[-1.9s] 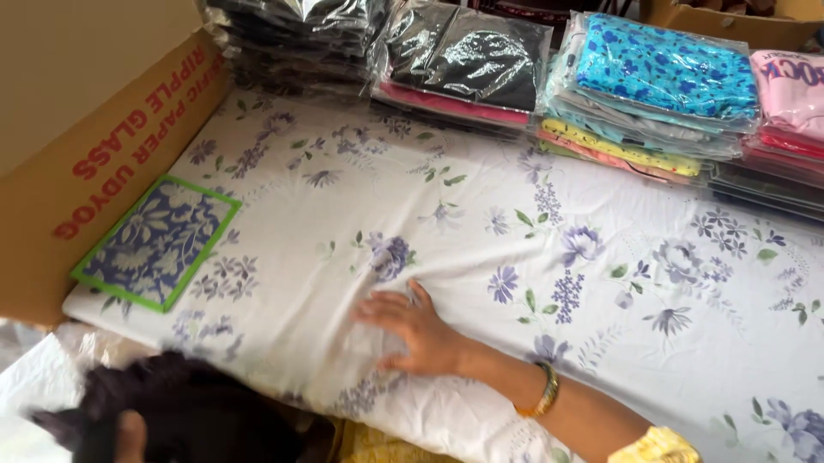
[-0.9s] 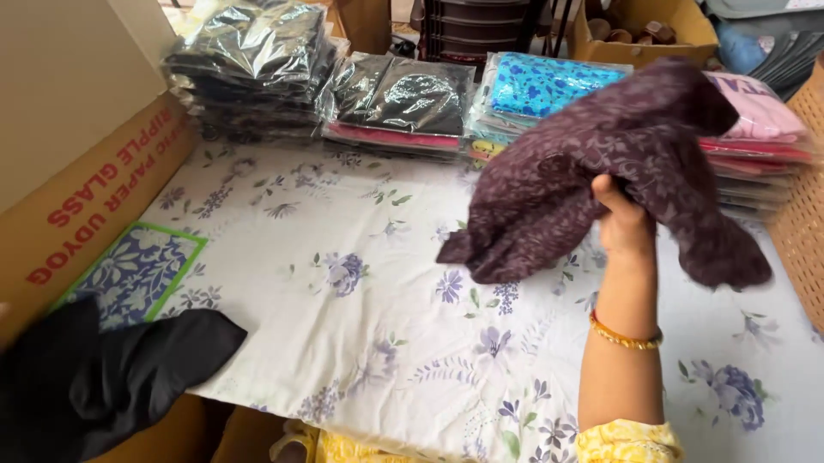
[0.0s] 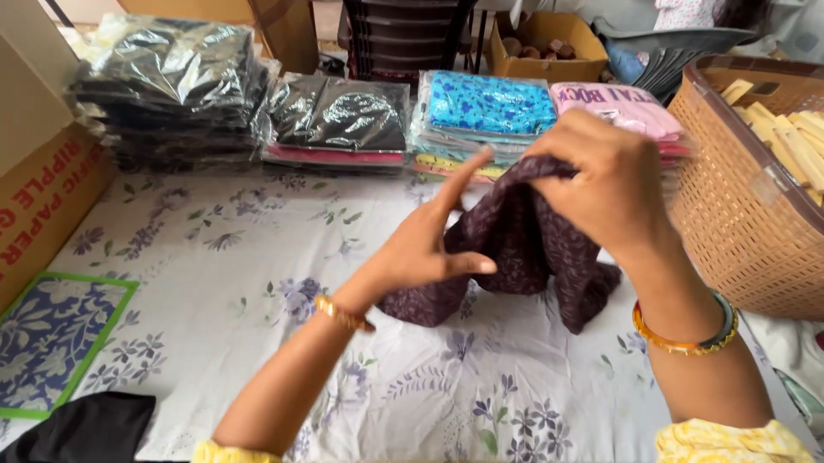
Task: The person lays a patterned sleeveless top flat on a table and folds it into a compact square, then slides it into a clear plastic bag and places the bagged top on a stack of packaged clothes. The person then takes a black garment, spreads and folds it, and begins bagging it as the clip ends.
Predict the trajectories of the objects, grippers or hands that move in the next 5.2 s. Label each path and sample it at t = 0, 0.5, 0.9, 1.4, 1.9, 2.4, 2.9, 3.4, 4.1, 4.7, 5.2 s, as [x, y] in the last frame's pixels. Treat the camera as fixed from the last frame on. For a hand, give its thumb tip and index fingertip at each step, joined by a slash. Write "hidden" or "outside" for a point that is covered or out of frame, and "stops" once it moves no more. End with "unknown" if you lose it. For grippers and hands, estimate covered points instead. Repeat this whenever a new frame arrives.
dark purple patterned sleeveless top: [515, 244] [496, 231] [534, 248] [573, 233] [437, 257] [517, 127] [428, 268] [434, 282] [436, 271] [427, 269] [417, 274]
left hand: [481, 245]/[463, 170] [331, 193]/[315, 175] [341, 195]/[341, 191] [384, 220]/[378, 207] [195, 140]/[189, 115] [200, 35]/[204, 32] [239, 289]/[247, 284] [280, 305]/[280, 289] [307, 292]/[296, 254] [304, 294]/[293, 256] [251, 348]/[267, 312]
right hand: [532, 166]/[539, 158] [606, 181]/[607, 170] [665, 176]/[653, 163] [721, 195]/[713, 179] [764, 156]/[765, 137] [735, 117]/[747, 90] [589, 348]/[571, 329] [546, 374]/[542, 335] [479, 323]/[469, 279] [474, 324]/[467, 278] [515, 409]/[488, 352]

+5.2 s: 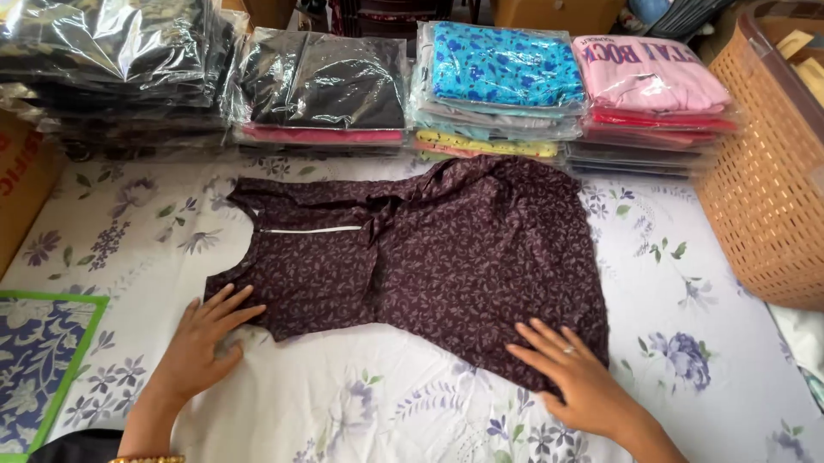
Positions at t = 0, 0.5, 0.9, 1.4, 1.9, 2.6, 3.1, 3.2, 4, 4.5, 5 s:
dark purple patterned sleeveless top: [425, 264] [437, 278] [430, 279] [423, 285] [407, 272] [417, 264] [414, 263] [415, 266] stops
left hand: [253, 350]/[266, 310] [217, 324]/[224, 316] [236, 299]/[240, 285] [303, 292]/[309, 257] [313, 236]/[325, 224] [289, 223]/[297, 207] [284, 223]/[287, 205] [283, 222]/[286, 206] [309, 223]/[320, 192] [558, 251]/[556, 226] [566, 196]/[562, 192]
right hand: [532, 403]/[503, 344] [648, 366]/[626, 350] [596, 302]/[594, 274] [577, 296]/[579, 262] [423, 244]/[400, 238] [569, 173]/[560, 164] [587, 174]/[580, 170] [587, 180]/[586, 176] [585, 229]/[594, 204] [584, 238]/[585, 220] [556, 257]/[559, 241]

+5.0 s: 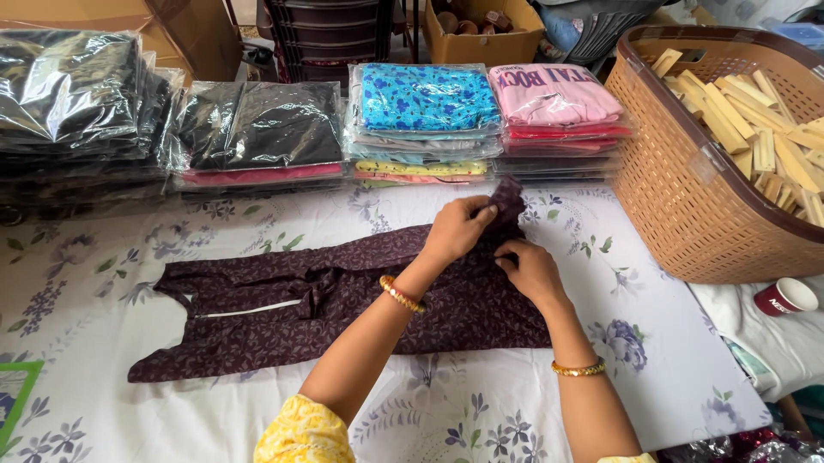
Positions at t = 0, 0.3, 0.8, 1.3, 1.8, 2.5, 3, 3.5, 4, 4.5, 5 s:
dark purple patterned sleeveless top: [363, 296] [363, 295] [353, 300] [349, 301] [352, 302] [348, 302] [346, 303] [358, 307] [365, 304] [372, 300] [361, 306]
left hand: [494, 209]/[492, 206] [502, 280]/[503, 276] [500, 305]/[500, 300] [403, 291]/[414, 270] [397, 283]/[394, 280] [389, 276]/[387, 270] [391, 279]/[394, 260] [404, 289]/[398, 253] [289, 258]/[289, 236] [193, 261]/[182, 251] [302, 287]/[297, 251]
right hand: [497, 267]/[499, 251] [515, 262]/[520, 253] [523, 257]/[521, 243] [519, 281]/[511, 270] [534, 251]/[524, 263] [513, 269]/[521, 262] [474, 268]/[479, 246] [469, 276]/[479, 242] [475, 276]/[484, 245] stops

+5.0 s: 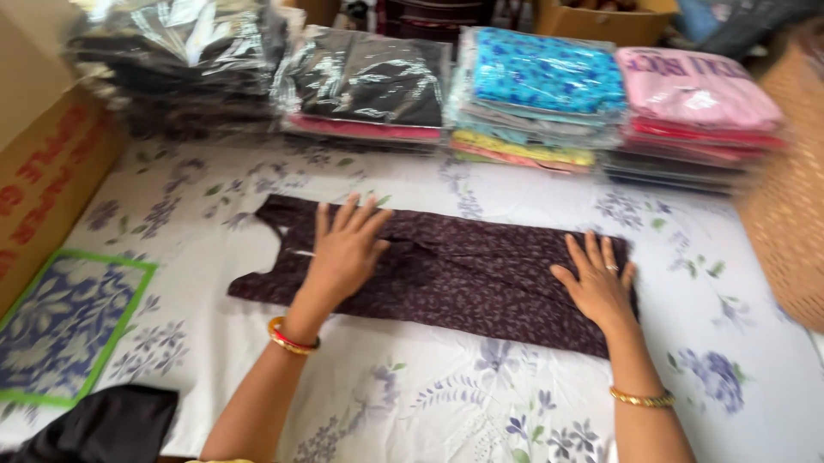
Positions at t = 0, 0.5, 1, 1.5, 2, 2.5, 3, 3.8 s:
dark purple patterned sleeveless top: [435, 274] [429, 269] [427, 267] [430, 268] [402, 268] [403, 263] [402, 265] [367, 258]
left hand: [387, 245]/[389, 209] [571, 302]/[594, 277] [578, 324]/[594, 294] [592, 313]/[595, 274] [513, 268]/[500, 236] [509, 281]/[500, 231] [509, 251]/[510, 232] [419, 297]/[417, 264]
right hand: [555, 266]/[573, 235] [613, 276]/[633, 245] [611, 272]/[631, 243] [588, 279]/[612, 233] [542, 271]/[542, 234] [504, 304]/[506, 252] [540, 279]/[560, 235] [414, 227]/[386, 218]

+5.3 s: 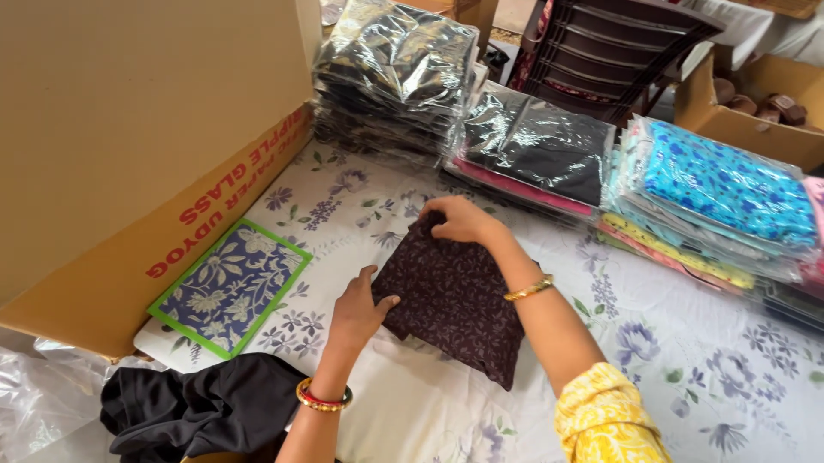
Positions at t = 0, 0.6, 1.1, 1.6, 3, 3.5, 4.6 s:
dark purple patterned sleeveless top: [453, 296] [603, 307] [608, 384] [589, 366] [612, 359] stops
left hand: [395, 295]/[371, 267] [559, 248]/[571, 216] [510, 410]/[558, 411] [554, 285]/[553, 256] [570, 326]/[561, 309] [577, 327]/[587, 289] [570, 292]/[546, 250]
right hand: [437, 236]/[422, 218] [701, 291]/[711, 248] outside [673, 342]/[688, 321] [697, 428]/[677, 388] [685, 428]/[673, 409] [696, 397]/[686, 384]

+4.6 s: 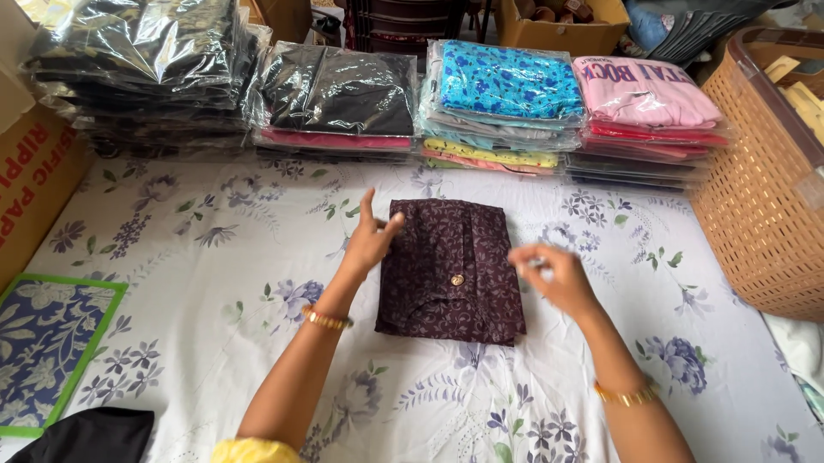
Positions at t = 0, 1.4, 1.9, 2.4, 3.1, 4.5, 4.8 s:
dark purple patterned sleeveless top: [449, 270] [446, 278] [449, 272] [448, 276] [444, 275] [433, 253] [431, 248]
left hand: [403, 223]/[375, 192] [393, 300]/[400, 275] [424, 243]/[426, 221] [455, 260]/[454, 221] [418, 343]/[422, 290] [446, 266]/[417, 226] [412, 297]/[402, 250]
right hand: [517, 271]/[509, 264] [526, 324]/[515, 316] [486, 272]/[482, 248] [447, 271]/[458, 224] [485, 341]/[484, 291] [423, 303]/[428, 226] [442, 279]/[421, 232]

